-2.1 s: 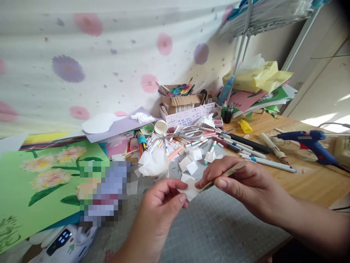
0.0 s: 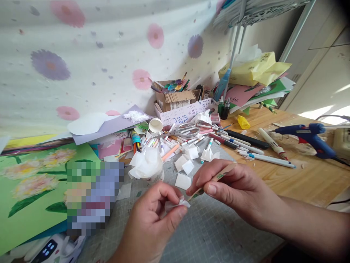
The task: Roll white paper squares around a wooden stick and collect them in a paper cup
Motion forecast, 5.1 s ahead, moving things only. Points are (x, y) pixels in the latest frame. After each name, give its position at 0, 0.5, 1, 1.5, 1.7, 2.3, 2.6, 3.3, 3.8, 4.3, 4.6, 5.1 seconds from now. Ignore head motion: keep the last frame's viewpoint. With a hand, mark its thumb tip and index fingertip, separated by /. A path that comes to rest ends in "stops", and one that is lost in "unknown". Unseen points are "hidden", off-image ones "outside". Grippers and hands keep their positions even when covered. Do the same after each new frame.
wooden stick with green print: (212, 180) (209, 183) (208, 185) (208, 187) (208, 188) (207, 185) (208, 182) (208, 146) (152, 144) (208, 179) (205, 184) (205, 186)
thin white paper square: (180, 204) (183, 202) (182, 204) (185, 205) (185, 202) (185, 201) (185, 200) (181, 197) (185, 209) (183, 196) stops
thin white paper square: hidden hidden hidden hidden hidden hidden hidden (188, 153) (134, 161) hidden hidden hidden
left hand: (183, 204)/(176, 207) (181, 204)/(180, 211) (177, 203)/(180, 212) (176, 203)/(181, 209) (182, 209)/(180, 207) (175, 200)/(180, 212) (175, 199)/(181, 210) (171, 199)/(177, 209) (180, 208)/(184, 220) (179, 191)/(182, 203) (179, 191)/(182, 198) (183, 199)/(182, 201)
right hand: (203, 188)/(201, 190) (197, 189)/(196, 192) (195, 192)/(196, 195) (195, 195)/(196, 200) (196, 193)/(194, 197) (195, 191)/(194, 195) (197, 189)/(196, 193) (200, 146)/(201, 151) (140, 150)/(142, 153) (198, 188)/(195, 191) (194, 190)/(190, 195) (194, 193)/(189, 197)

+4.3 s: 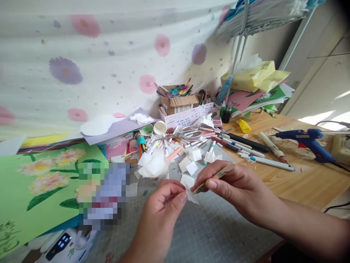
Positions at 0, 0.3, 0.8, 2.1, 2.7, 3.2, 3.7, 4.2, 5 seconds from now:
wooden stick with green print: (214, 178) (211, 181) (211, 184) (214, 167) (218, 151) (201, 148) (156, 147) (167, 137) (195, 160)
thin white paper square: (190, 193) (189, 192) (189, 191) (186, 193) (163, 177) (149, 167) hidden hidden hidden
thin white paper square: hidden hidden hidden (192, 182) (196, 151) (181, 161) (146, 161) hidden hidden
left hand: (186, 188)/(189, 200) (186, 189)/(189, 196) (190, 196)/(189, 198) (181, 195)/(180, 202) unknown
right hand: (206, 184)/(202, 188) (201, 187)/(198, 191) (202, 190)/(197, 193) (204, 170)/(202, 173) (211, 150)/(211, 154) (189, 149)/(190, 154) (150, 154)/(150, 157) (158, 141)/(158, 145) (185, 161)/(189, 166)

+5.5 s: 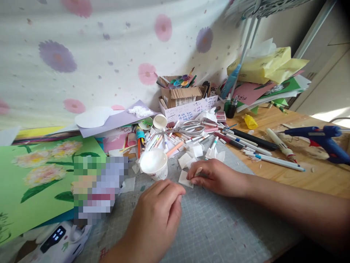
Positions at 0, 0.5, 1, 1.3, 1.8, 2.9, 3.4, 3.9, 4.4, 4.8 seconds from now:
wooden stick with green print: (197, 172) (202, 170) (206, 178) (209, 178) (210, 181) (209, 182) (217, 175) (218, 188) (218, 181) (217, 187)
layered white paper square: (186, 179) (188, 185) (190, 204) (192, 207) (192, 211) (191, 211) (186, 198) stops
thin white paper square: hidden hidden hidden hidden hidden hidden (198, 192) (192, 200) (192, 200) (190, 197)
left hand: (177, 194)/(185, 200) (182, 192)/(183, 180) (189, 193)/(193, 197) (188, 192)/(193, 201) (189, 195)/(191, 206) (186, 200)/(188, 210) (183, 198)/(187, 193) (194, 201)/(192, 211) (192, 201)/(192, 213) (189, 196)/(190, 206)
right hand: (191, 181)/(191, 184) (195, 174)/(197, 179) (199, 183)/(205, 189) (203, 182)/(207, 187) (203, 185)/(204, 191) (202, 187)/(202, 193) (210, 177)/(207, 183) (211, 192)/(210, 196) (213, 186)/(210, 190) (210, 194)/(206, 197)

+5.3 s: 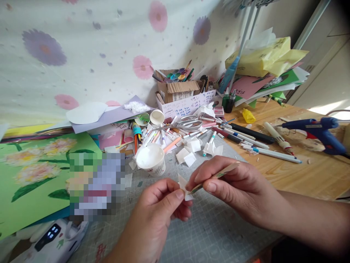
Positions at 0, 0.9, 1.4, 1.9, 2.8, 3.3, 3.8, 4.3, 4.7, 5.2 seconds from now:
wooden stick with green print: (214, 178) (214, 179) (220, 154) (221, 158) (213, 170) stops
thin white paper square: (185, 188) (188, 188) (195, 167) (196, 171) (186, 185) stops
left hand: (186, 189)/(186, 196) (187, 193)/(188, 200) (147, 166)/(146, 179) unknown
right hand: (202, 187)/(199, 190) (203, 186)/(198, 189) (214, 156)/(211, 159) (214, 159)/(211, 163) (209, 170)/(205, 175) (209, 173)/(203, 178) (208, 172)/(203, 178) (209, 173)/(203, 179) (208, 173)/(204, 179) (210, 174)/(205, 180)

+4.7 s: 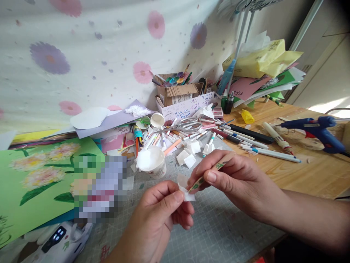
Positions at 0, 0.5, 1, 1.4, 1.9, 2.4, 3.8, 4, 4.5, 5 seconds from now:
wooden stick with green print: (211, 172) (211, 172) (211, 174) (212, 171) (219, 156) (214, 178) (213, 178) (213, 179) (215, 176) (214, 180)
thin white paper square: (185, 187) (186, 187) (186, 193) (186, 189) (194, 175) (184, 199) (181, 203) (180, 204) (175, 203) (175, 200)
thin white paper square: hidden hidden hidden (180, 191) (146, 160) hidden hidden hidden hidden hidden
left hand: (187, 190)/(186, 200) (186, 192)/(185, 200) (186, 196)/(185, 200) (176, 188)/(176, 198) (139, 159)/(138, 162) (193, 206)/(190, 177) (185, 194)/(182, 199) (185, 192)/(183, 196) (191, 199)/(189, 206) (192, 199)/(190, 205)
right hand: (205, 174)/(201, 179) (207, 175)/(203, 181) (203, 176)/(201, 183) (203, 174)/(199, 179) (216, 156)/(215, 159) (208, 180)/(203, 187) (206, 187)/(202, 187) (205, 188)/(200, 188) (209, 182)/(204, 183) (208, 187)/(208, 192)

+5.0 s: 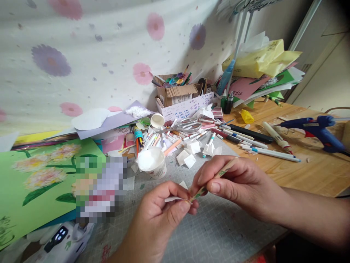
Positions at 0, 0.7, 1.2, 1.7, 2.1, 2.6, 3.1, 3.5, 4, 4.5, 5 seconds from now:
right hand: (207, 186)/(207, 192) (207, 187)/(209, 193) (206, 194)/(207, 199) (206, 198)/(207, 205) stops

